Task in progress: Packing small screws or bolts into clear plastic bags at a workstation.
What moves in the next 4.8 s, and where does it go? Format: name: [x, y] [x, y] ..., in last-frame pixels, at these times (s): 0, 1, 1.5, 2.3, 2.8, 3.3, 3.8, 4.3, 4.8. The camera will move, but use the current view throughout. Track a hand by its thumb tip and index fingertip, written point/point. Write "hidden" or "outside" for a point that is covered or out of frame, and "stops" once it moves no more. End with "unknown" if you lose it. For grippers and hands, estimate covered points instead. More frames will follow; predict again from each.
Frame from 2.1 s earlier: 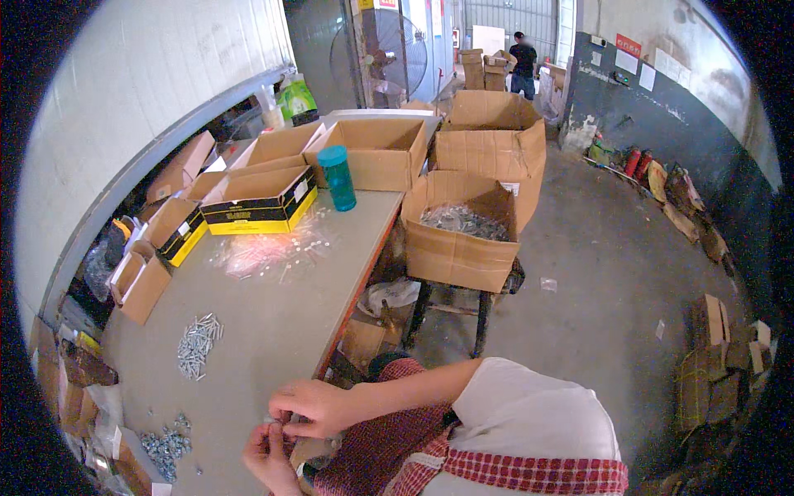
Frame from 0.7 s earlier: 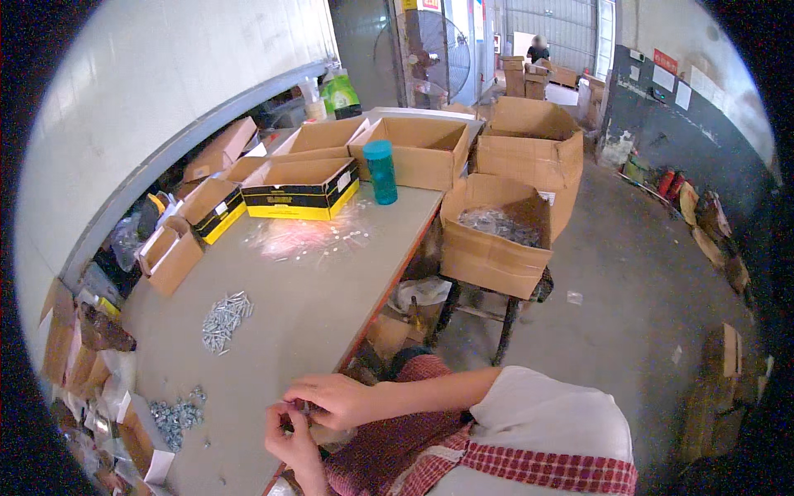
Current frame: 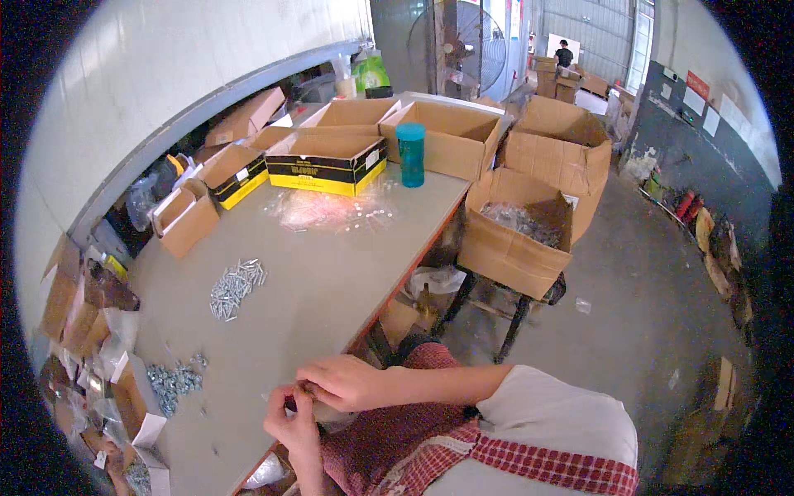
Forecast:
small clear zip bag: [298, 392] [284, 393] [270, 393] [252, 412] [243, 421] [368, 415] hidden hidden hidden
small bunch of metal nuts: hidden hidden hidden hidden [217, 363] [261, 361] [327, 415] hidden hidden
small bunch of silver screws: hidden hidden hidden hidden hidden hidden hidden [238, 303] [263, 317]
left hand: [300, 390]/[299, 394] [270, 384]/[278, 387] [245, 394]/[245, 395] [258, 404]/[248, 404] [250, 408]/[245, 417] [381, 411]/[369, 409] [380, 393]/[363, 389] [382, 392]/[372, 395] [380, 389]/[372, 395]
right hand: [312, 395]/[303, 379] [310, 398]/[299, 395] [319, 402]/[293, 399] [267, 406]/[252, 409] [220, 371]/[212, 366] [249, 358]/[251, 363] [304, 393]/[324, 401] [247, 343]/[234, 311] [282, 322]/[252, 302]

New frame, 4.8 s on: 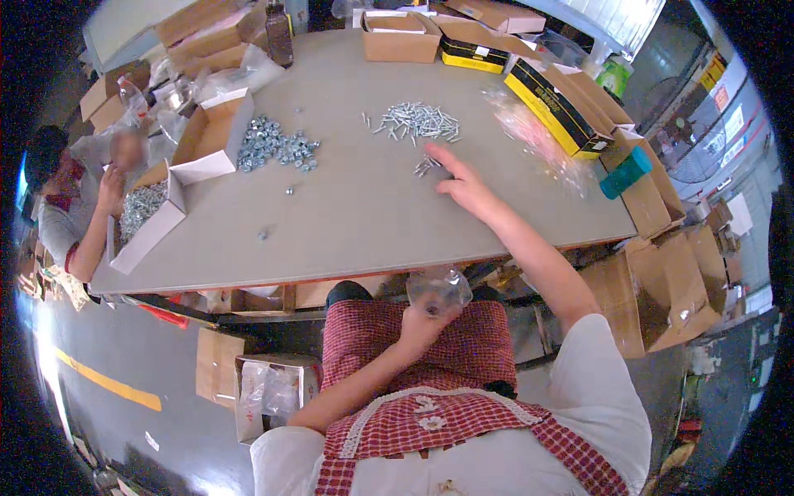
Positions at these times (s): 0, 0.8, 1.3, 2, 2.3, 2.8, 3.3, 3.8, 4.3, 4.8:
small clear zip bag: hidden hidden hidden hidden [407, 325] [407, 290] [413, 265] [443, 251] hidden hidden
small bunch of silver screws: [426, 166] [436, 182] [439, 225] [442, 296] hidden hidden hidden hidden hidden hidden
left hand: [458, 309]/[442, 307] [455, 310]/[441, 302] [456, 308]/[441, 299] [448, 310]/[438, 299] [426, 337]/[418, 325] [409, 301]/[404, 286] [403, 264]/[402, 262] [413, 228]/[412, 228] [367, 204]/[367, 208] [371, 214]/[369, 212]
right hand: [438, 185]/[427, 146] [450, 188]/[429, 165] [463, 220]/[434, 210] [467, 286]/[455, 290] [441, 300]/[428, 300] [424, 294]/[423, 287] [425, 271]/[428, 259] [464, 262]/[464, 254] [581, 207]/[582, 200] [536, 165]/[536, 166]

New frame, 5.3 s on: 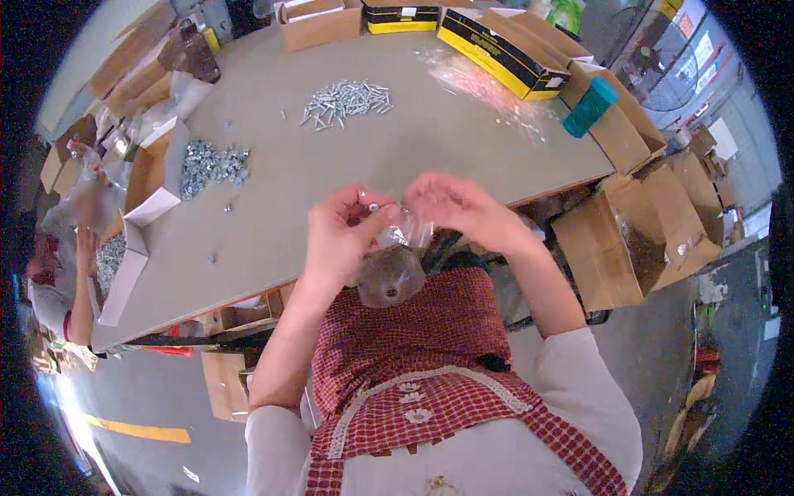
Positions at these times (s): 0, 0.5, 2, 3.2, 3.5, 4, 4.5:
small clear zip bag: [399, 226] [380, 222] [380, 244] [381, 245] [383, 244] [357, 232] [340, 219]
left hand: [392, 215]/[389, 212] [350, 213]/[351, 211] [374, 230]/[373, 232] [373, 248]/[370, 246] [367, 248]/[362, 251] [324, 216]/[338, 221] [306, 208]/[315, 221]
right hand: [420, 207]/[417, 214] [411, 226]/[413, 233] [392, 235]/[383, 226] [390, 249]/[392, 238] [394, 242]/[396, 227] [378, 257]/[370, 240] [388, 251]/[371, 236]

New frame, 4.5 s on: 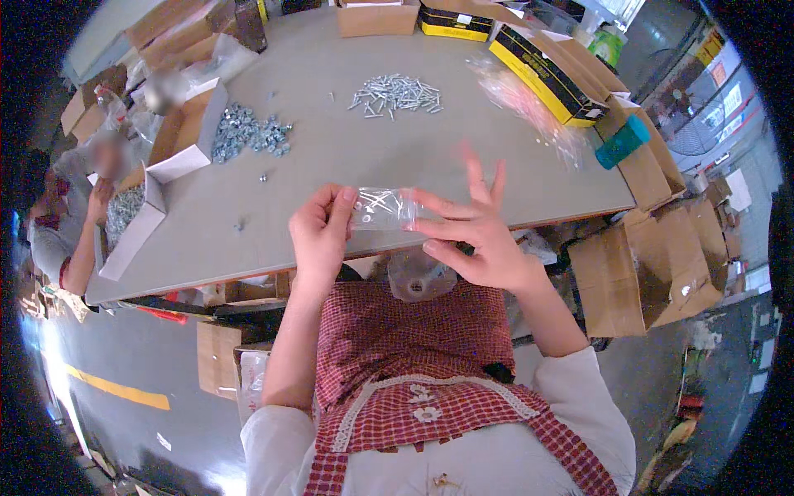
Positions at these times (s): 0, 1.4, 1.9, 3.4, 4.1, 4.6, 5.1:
small clear zip bag: [383, 208] [369, 305] hidden hidden hidden hidden hidden
small bunch of metal nuts: hidden [276, 149] [363, 174] hidden hidden hidden hidden
small bunch of silver screws: hidden hidden hidden [399, 138] [395, 150] [424, 282] [426, 277]
left hand: [348, 191]/[354, 207] [387, 302]/[375, 300] [445, 302]/[433, 289] [446, 287]/[430, 277] [444, 288]/[428, 280] [443, 282]/[427, 273] [433, 297]/[421, 284]
right hand: [428, 247]/[415, 229] [309, 171]/[282, 168] [388, 182]/[363, 174] [408, 142]/[400, 125] [396, 116]/[382, 133] [434, 215]/[441, 260] [437, 263]/[438, 271]

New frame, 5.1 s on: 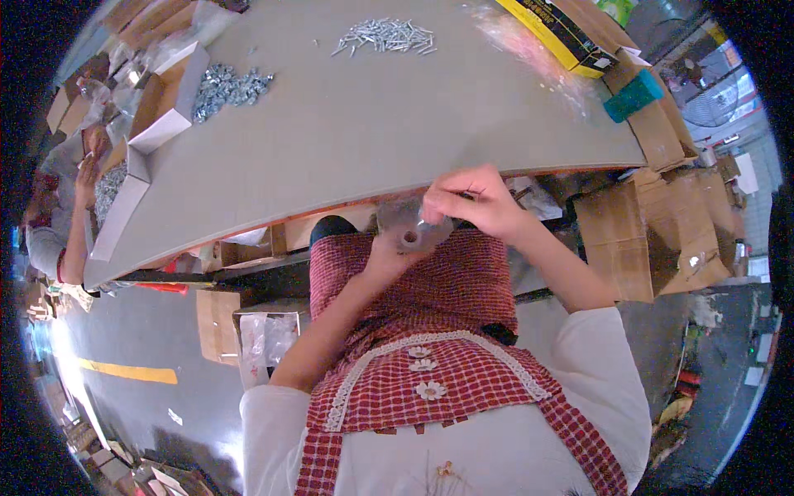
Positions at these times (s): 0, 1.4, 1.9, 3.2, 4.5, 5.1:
small clear zip bag: hidden [452, 195] [668, 180] hidden hidden hidden
left hand: [431, 248]/[419, 233] [440, 176]/[443, 175] [375, 90]/[379, 92] [367, 82]/[365, 77] [374, 75]/[377, 85] [364, 76]/[367, 76]
right hand: [433, 208]/[434, 217] [466, 197]/[473, 187] [645, 182]/[639, 179] [382, 76]/[377, 70] [379, 85]/[398, 89] [380, 75]/[392, 86]

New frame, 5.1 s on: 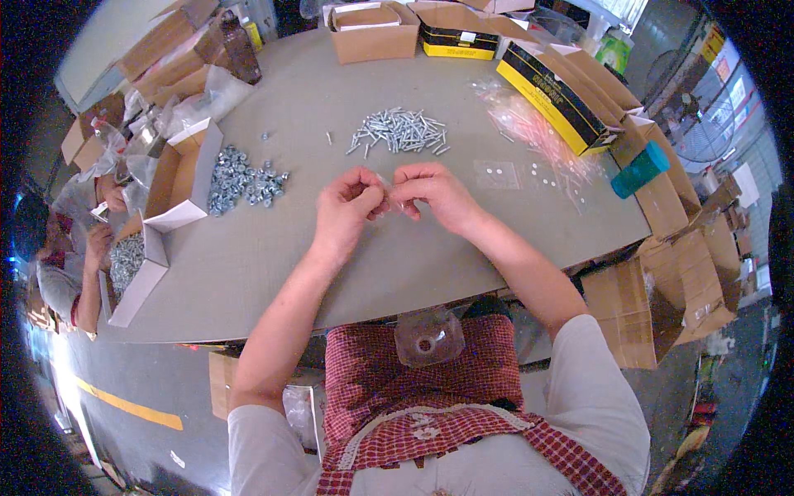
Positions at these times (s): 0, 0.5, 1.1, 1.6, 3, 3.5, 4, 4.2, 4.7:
small clear zip bag: [386, 205] [388, 200] [369, 201] [358, 177] [393, 372] [393, 380] [411, 357] hidden hidden
small bunch of silver screws: hidden hidden hidden hidden [419, 195] [431, 187] [428, 190] [434, 193] [417, 224]
left hand: [377, 190]/[381, 190] [386, 184]/[391, 203] [357, 176]/[363, 189] [338, 161]/[343, 162] [413, 380]/[401, 366] [416, 390]/[398, 375] [427, 363]/[414, 355] [440, 347]/[428, 336] [451, 335]/[436, 318]
right hand: [393, 193]/[405, 203] [393, 194]/[400, 205] [392, 206]/[387, 198] [390, 200]/[375, 182] [422, 227]/[429, 181] [452, 189]/[444, 170] [445, 189]/[442, 184] [441, 197]/[428, 185] [443, 224]/[416, 219]

